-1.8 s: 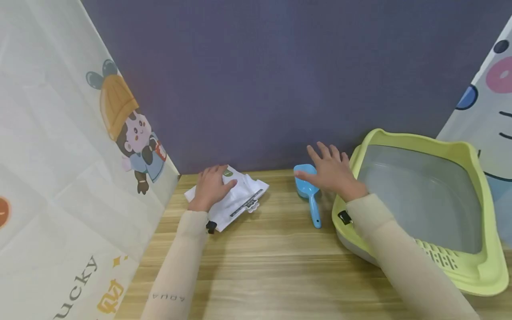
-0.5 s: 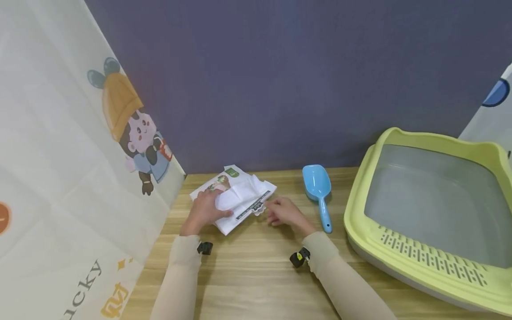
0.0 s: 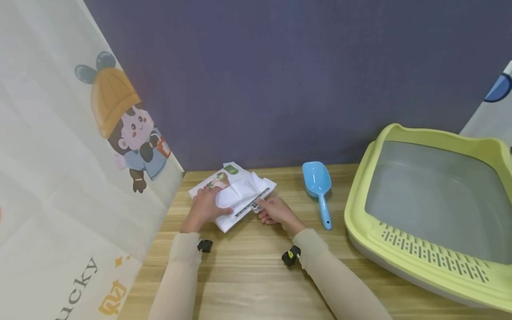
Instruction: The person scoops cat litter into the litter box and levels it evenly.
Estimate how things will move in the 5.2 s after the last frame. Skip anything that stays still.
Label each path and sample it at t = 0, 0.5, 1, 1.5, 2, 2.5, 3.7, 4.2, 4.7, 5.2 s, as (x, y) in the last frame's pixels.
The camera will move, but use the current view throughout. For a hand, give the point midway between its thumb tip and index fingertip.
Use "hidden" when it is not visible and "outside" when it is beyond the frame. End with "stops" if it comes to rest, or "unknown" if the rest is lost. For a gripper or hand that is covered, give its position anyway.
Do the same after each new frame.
white cat litter bag: (232, 195) (228, 200) (226, 201) (223, 201) (226, 200) (225, 201) (229, 202) (229, 202) (227, 207) (227, 208)
metal bag clip: (254, 203) (249, 210) (249, 214) (258, 219) (278, 201) (283, 206) (287, 202) (282, 201) (283, 197) (280, 206)
left hand: (228, 200) (223, 206) (220, 208) (218, 208) (221, 205) (224, 202) (245, 211) (243, 216) (244, 222) (243, 224)
right hand: (259, 208) (255, 218) (257, 221) (268, 222) (285, 204) (289, 204) (297, 208) (293, 213) (291, 212) (305, 201)

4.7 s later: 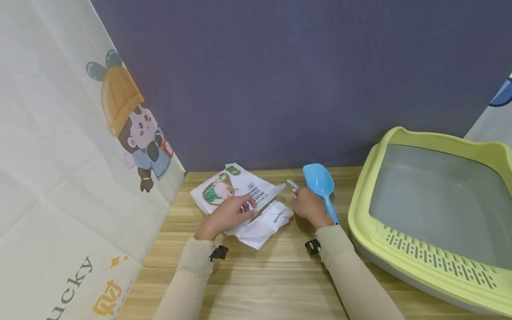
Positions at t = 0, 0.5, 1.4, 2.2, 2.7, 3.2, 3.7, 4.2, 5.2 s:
blue plastic scoop: (321, 186) (319, 180) (312, 178) (305, 174) (298, 180) (294, 177) (287, 180) (284, 186) (283, 210)
right hand: (299, 202) (311, 191) (312, 185) (313, 182) (316, 186) (311, 186) (297, 198) (303, 197) (301, 214)

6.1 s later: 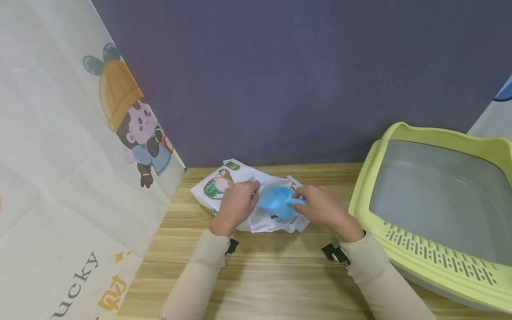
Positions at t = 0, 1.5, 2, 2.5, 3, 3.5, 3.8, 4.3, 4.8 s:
white cat litter bag: (245, 197) (245, 198) (252, 191) (256, 185) (254, 186) (248, 192) (244, 196) stops
blue plastic scoop: (280, 201) (277, 203) (283, 196) (283, 190) (281, 190) (273, 196) (269, 199) stops
left hand: (255, 195) (249, 196) (256, 188) (262, 182) (258, 184) (252, 190) (251, 194) (244, 193) (242, 193)
right hand: (296, 203) (289, 204) (296, 195) (298, 194) (297, 195) (288, 203) (283, 207) (280, 207) (286, 214)

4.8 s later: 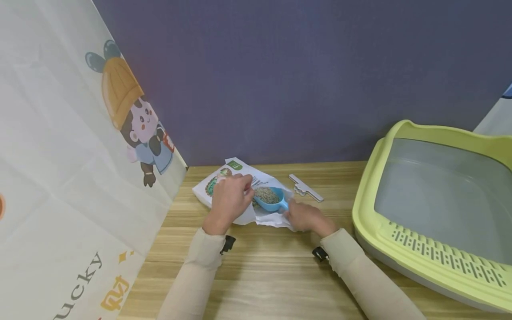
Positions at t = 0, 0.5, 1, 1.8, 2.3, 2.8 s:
blue plastic scoop: (272, 200) (273, 200) (274, 201) (282, 200) (297, 195) (309, 178)
scoopful of cat litter pellets: (266, 195) (268, 196) (268, 198) (278, 199) (292, 194) (305, 175)
right hand: (290, 212) (292, 213) (293, 211) (306, 210) (328, 206) (338, 194)

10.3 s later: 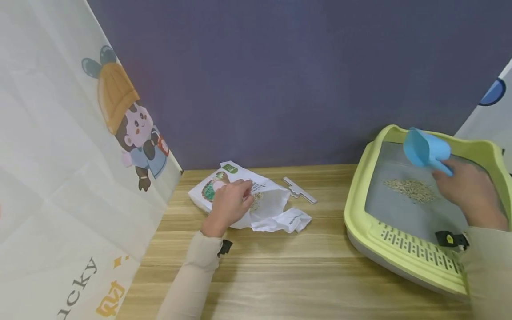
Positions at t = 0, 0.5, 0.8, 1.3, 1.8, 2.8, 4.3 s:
blue plastic scoop: (427, 151) (346, 161) (317, 187) (294, 202) (285, 204) (278, 204) (269, 198)
right hand: (447, 175) (372, 175) (344, 196) (316, 208) (302, 206) (292, 204) (277, 199)

